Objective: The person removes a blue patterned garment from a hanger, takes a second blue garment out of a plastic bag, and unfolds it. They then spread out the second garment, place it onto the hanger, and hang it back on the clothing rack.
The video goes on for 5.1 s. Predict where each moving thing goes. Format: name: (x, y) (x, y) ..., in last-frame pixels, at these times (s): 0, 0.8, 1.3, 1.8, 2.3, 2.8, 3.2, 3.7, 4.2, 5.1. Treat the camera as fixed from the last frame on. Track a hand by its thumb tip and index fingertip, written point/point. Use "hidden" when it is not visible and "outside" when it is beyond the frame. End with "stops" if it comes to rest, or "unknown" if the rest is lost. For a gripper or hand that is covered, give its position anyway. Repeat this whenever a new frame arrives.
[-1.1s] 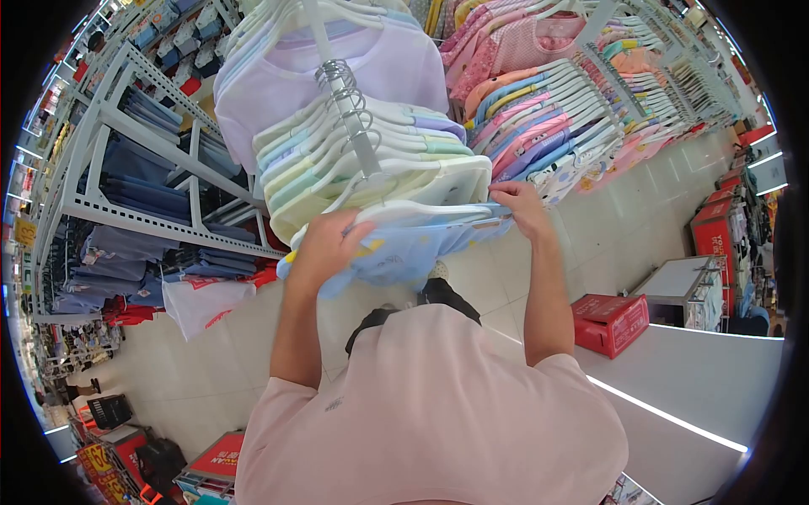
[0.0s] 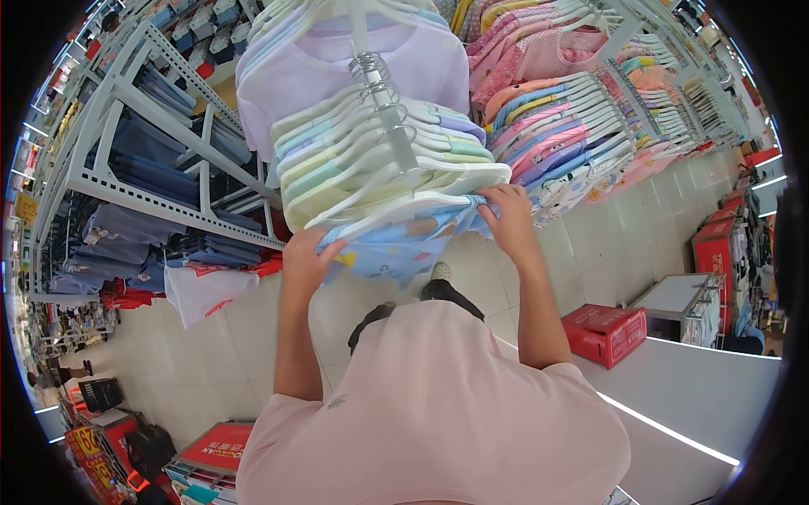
light blue patterned garment: (399, 245) (391, 252) (393, 246) (388, 247) (397, 245) (390, 249) (393, 248) (393, 246) (399, 246) (403, 263)
left hand: (340, 244)/(329, 235) (299, 267)/(297, 268) (345, 254)/(342, 248) (285, 273)/(275, 271) (301, 258)/(297, 243) (278, 260)/(277, 257) (381, 265)/(383, 253) (373, 238)/(375, 229) (361, 244)/(364, 232) (405, 255)/(405, 239)
right hand: (483, 209)/(481, 192) (498, 223)/(498, 217) (445, 232)/(446, 232) (493, 222)/(495, 217) (501, 221)/(498, 211) (504, 224)/(507, 219) (423, 271)/(413, 259) (431, 239)/(429, 210) (495, 216)/(492, 211) (415, 250)/(411, 240)

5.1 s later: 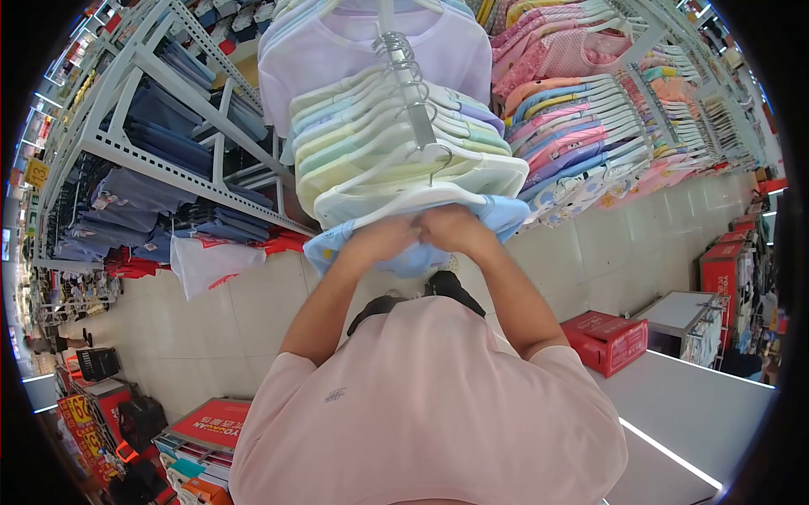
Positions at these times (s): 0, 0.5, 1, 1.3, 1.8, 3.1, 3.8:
light blue patterned garment: (412, 246) (413, 234) (410, 226) (410, 227) (411, 223) (405, 214) (404, 212)
white plastic hanger: (420, 194) (419, 186) (418, 184) (418, 184) (418, 184) (415, 169) (413, 169)
left hand: (416, 237)/(416, 222) (399, 227)/(398, 212) (391, 235)/(391, 223) (371, 252)/(360, 239) (369, 236)/(366, 237) (358, 195)/(348, 188) (352, 197)/(340, 187)
right hand: (425, 234)/(423, 224) (438, 221)/(430, 207) (430, 232)/(426, 219) (452, 237)/(459, 226) (454, 218)/(455, 223) (482, 173)/(483, 166) (483, 174)/(489, 157)

